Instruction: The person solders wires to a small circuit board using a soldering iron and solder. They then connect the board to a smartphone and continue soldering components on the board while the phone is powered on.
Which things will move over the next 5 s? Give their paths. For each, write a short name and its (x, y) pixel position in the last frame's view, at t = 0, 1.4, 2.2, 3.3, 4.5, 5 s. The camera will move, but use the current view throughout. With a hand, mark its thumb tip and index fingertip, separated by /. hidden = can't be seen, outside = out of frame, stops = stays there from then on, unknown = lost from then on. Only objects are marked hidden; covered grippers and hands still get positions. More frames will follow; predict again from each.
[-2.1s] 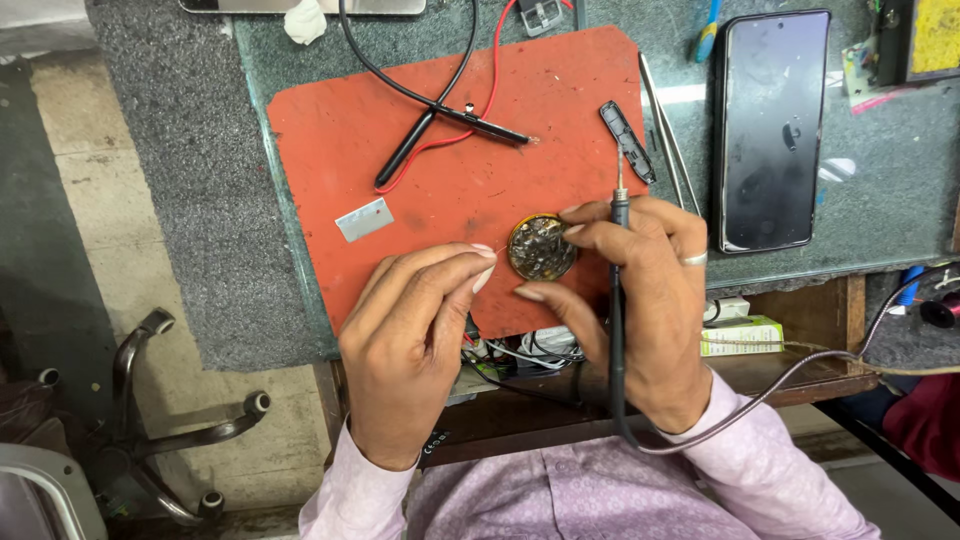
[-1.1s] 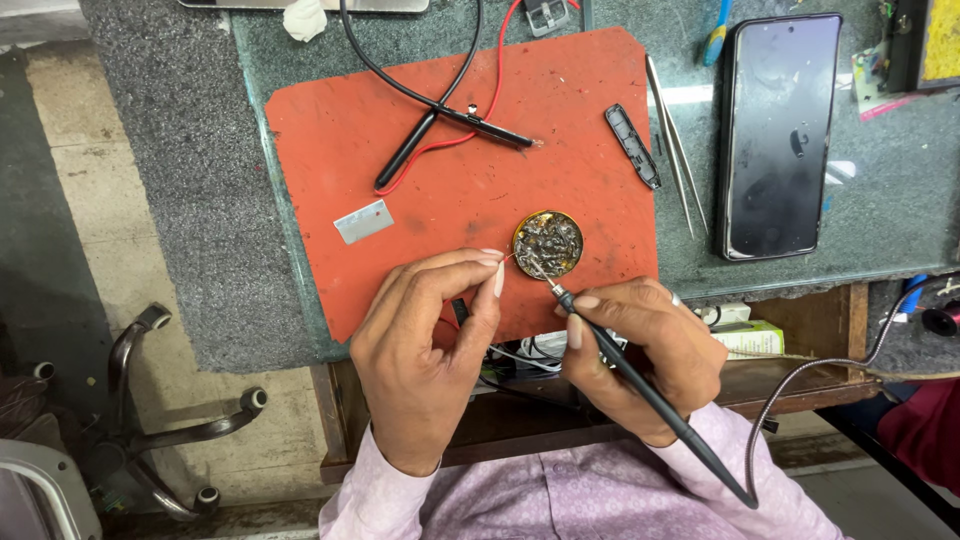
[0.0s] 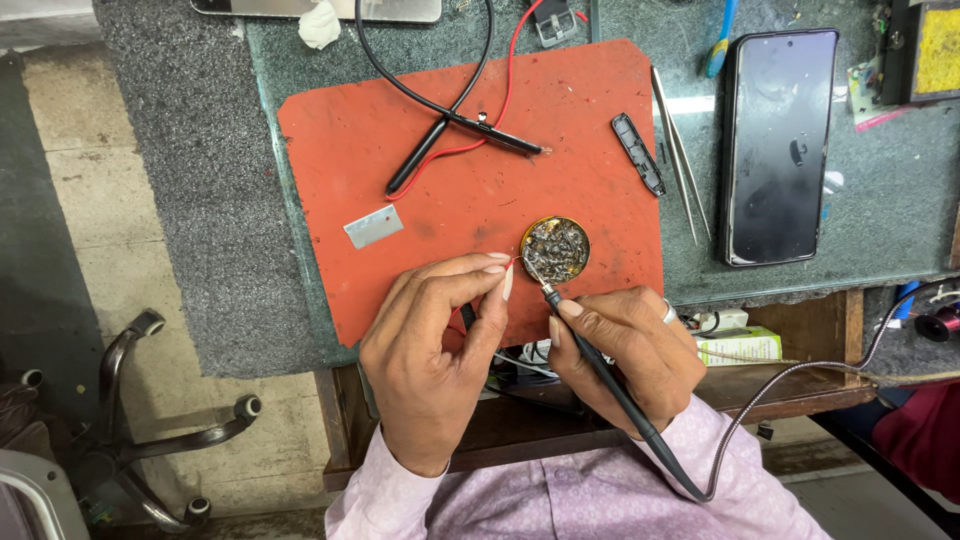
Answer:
short red wire: (456, 328) (507, 267) stops

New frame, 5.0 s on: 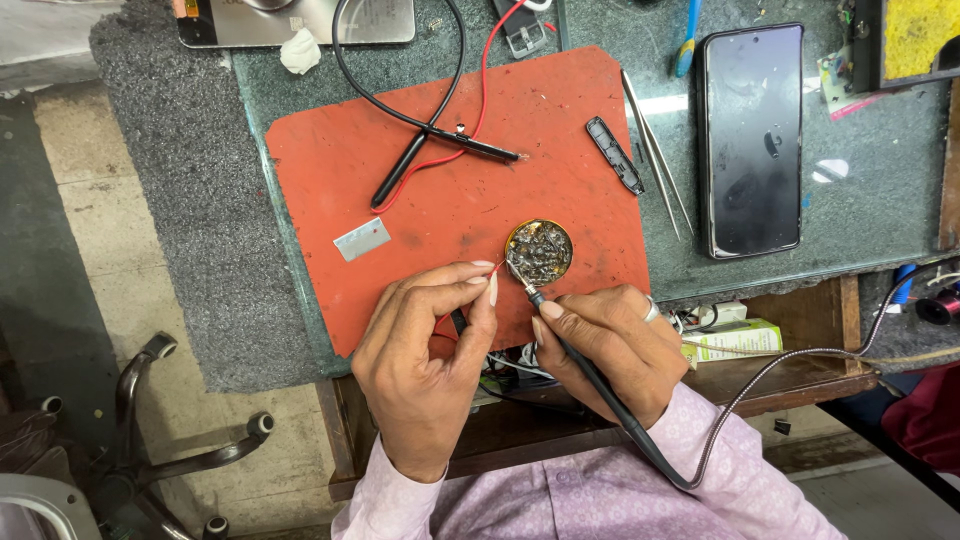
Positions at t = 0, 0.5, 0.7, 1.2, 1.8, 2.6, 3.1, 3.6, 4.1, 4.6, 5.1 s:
short red wire: (492, 273) (491, 273) (492, 272) (449, 306) (450, 304) (450, 302) (448, 303) (449, 304) (449, 307) stops
left hand: (488, 286)/(471, 287) (488, 287)/(470, 286) (487, 286)/(470, 287) (480, 280)/(461, 274) (480, 279)/(466, 264) stops
right hand: (536, 327)/(549, 305) (537, 326)/(550, 306) (539, 323)/(552, 303) (545, 324)/(564, 307) (551, 318)/(573, 308) (533, 328)/(547, 307) (534, 329)/(549, 305) (533, 330)/(548, 308) (534, 332)/(545, 307) (539, 327)/(556, 307) (536, 327)/(548, 302)

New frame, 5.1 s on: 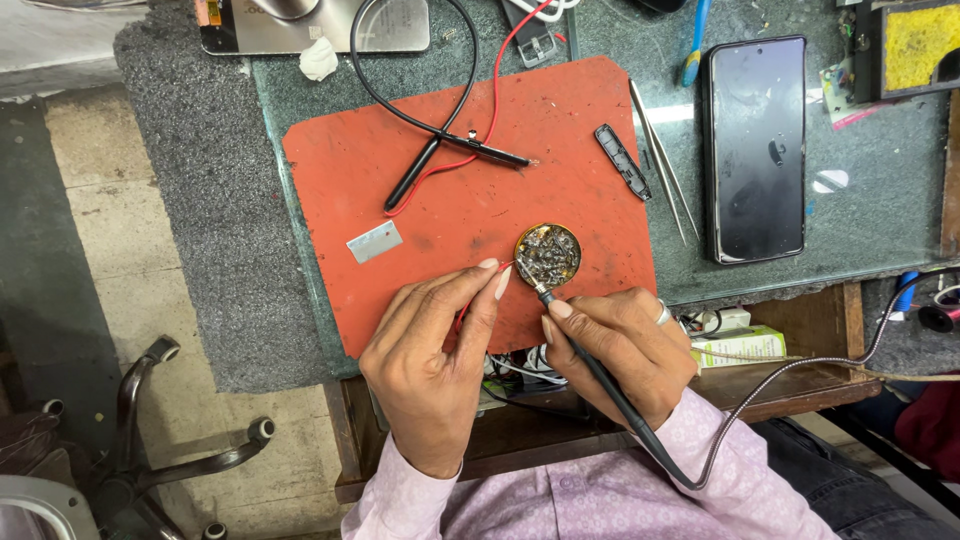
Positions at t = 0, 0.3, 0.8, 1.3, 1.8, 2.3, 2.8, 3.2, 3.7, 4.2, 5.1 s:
short red wire: (463, 312) (464, 312) (462, 313) (459, 315) (500, 267) (505, 270) stops

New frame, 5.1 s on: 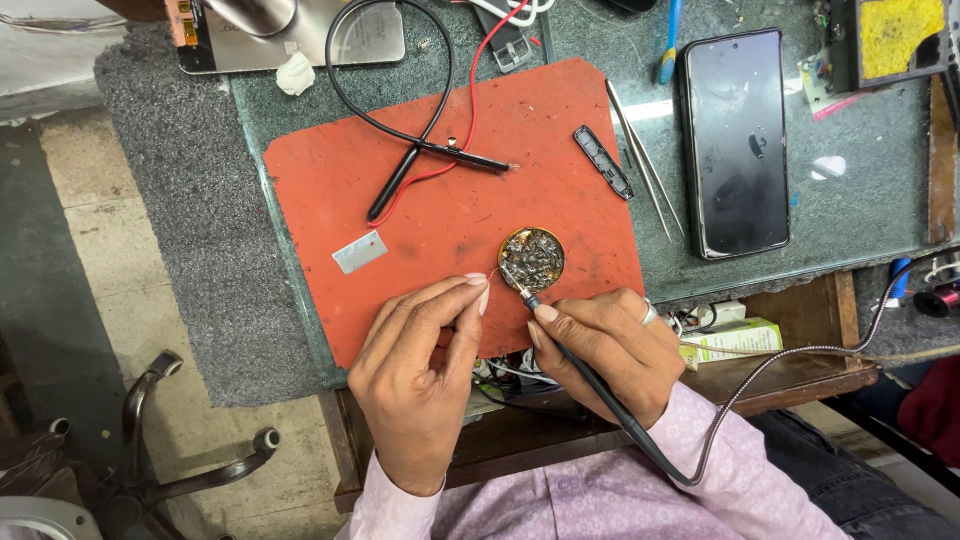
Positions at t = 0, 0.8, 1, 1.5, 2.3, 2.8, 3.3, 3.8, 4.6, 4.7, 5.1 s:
black soldering iron: (583, 370) (584, 372) (581, 368) (642, 371) (735, 496) (747, 489) (695, 417) (655, 352) (631, 352) stops
short red wire: (489, 279) (486, 276) (486, 277) (461, 356) (591, 478) (545, 470) (479, 359) (479, 281) (445, 321) stops
left hand: (478, 300)/(471, 283) (476, 294)/(471, 281) (476, 294)/(470, 279) (459, 308)/(451, 287) (562, 498)/(563, 488) (530, 485)/(523, 469) (476, 366)/(463, 354) (470, 288)/(452, 286) stops
right hand: (533, 329)/(544, 310) (534, 330)/(544, 311) (532, 329)/(544, 309) (592, 319)/(603, 306) (627, 451)/(687, 463) (654, 438)/(697, 443) (644, 375)/(647, 319) (585, 300)/(599, 298) (556, 307)/(572, 292) (554, 308)/(570, 292) (551, 311)/(565, 294)

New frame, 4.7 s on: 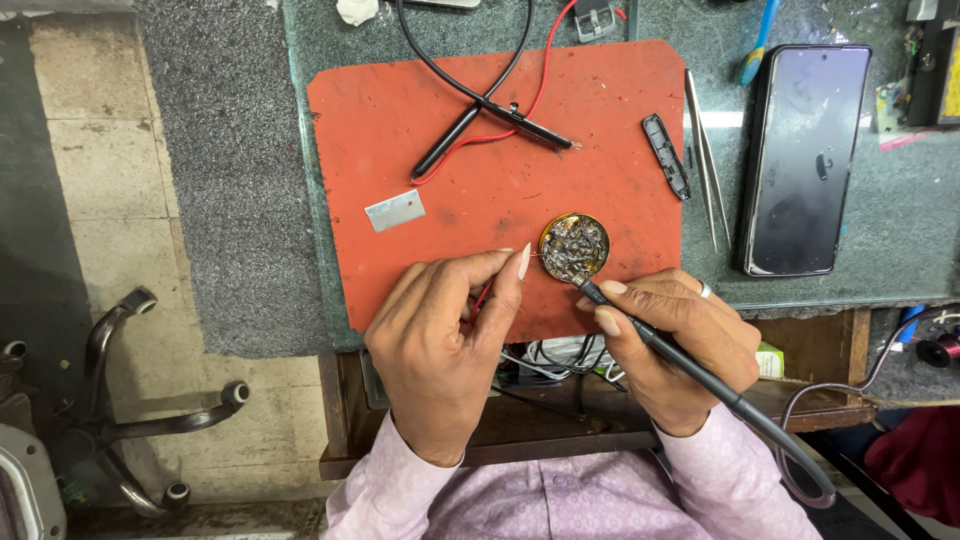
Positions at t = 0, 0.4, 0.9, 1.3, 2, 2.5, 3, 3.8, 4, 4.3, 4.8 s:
black soldering iron: (672, 354) (671, 357) (670, 358) (667, 361) (667, 362) (666, 362) (662, 353) (630, 363) stops
right hand: (596, 299)/(616, 285) (592, 301)/(611, 286) (590, 296)/(612, 284) (588, 298)/(611, 286) (586, 300)/(609, 288) (585, 301)/(610, 287) (602, 297)/(621, 285) (576, 312)/(592, 293) stops

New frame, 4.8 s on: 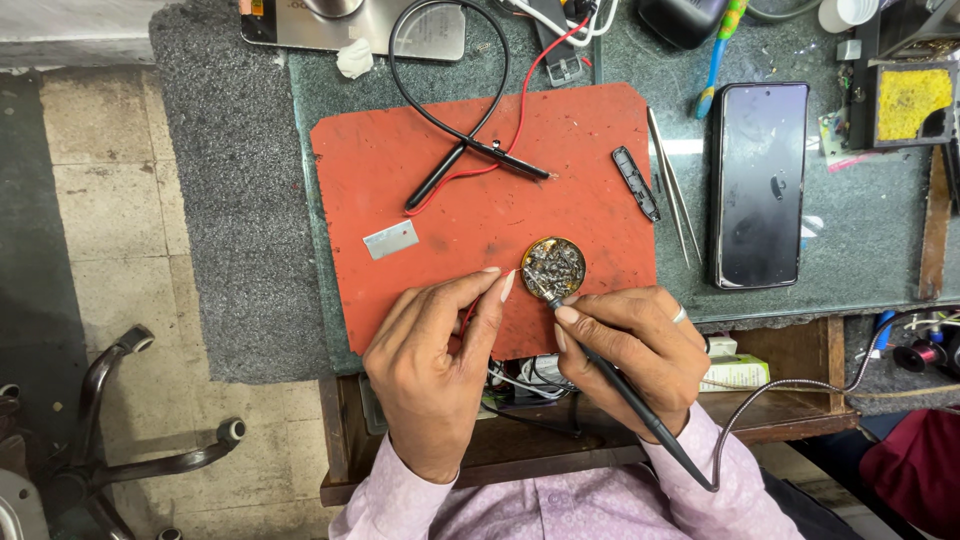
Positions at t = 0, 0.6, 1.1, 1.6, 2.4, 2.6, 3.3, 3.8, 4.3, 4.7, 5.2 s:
black soldering iron: (607, 372) (620, 374) (624, 373) (615, 371) (610, 372) (612, 373) (619, 377) (611, 377) (599, 368) (609, 370) (669, 366)
short red wire: (468, 314) (465, 318) (512, 278) (511, 277) (511, 277) (512, 277) (459, 316) (461, 317) (461, 317) (461, 318) (513, 309)
left hand: (502, 287)/(487, 276) (502, 291)/(490, 276) (500, 294)/(494, 275) (495, 293)/(492, 276) (496, 293)/(493, 277) (494, 295)/(494, 278) (488, 290)/(485, 273) (492, 286)/(490, 269) (492, 287)/(489, 270) (493, 287)/(490, 270) (498, 322)/(493, 305)
right hand: (559, 326)/(566, 308) (566, 326)/(579, 308) (568, 322)/(582, 307) (562, 322)/(572, 307) (559, 323)/(567, 310) (559, 322)/(568, 313) (564, 325)/(576, 315) (557, 324)/(568, 309) (545, 319)/(558, 296) (557, 317)/(570, 297) (619, 328)/(623, 305)

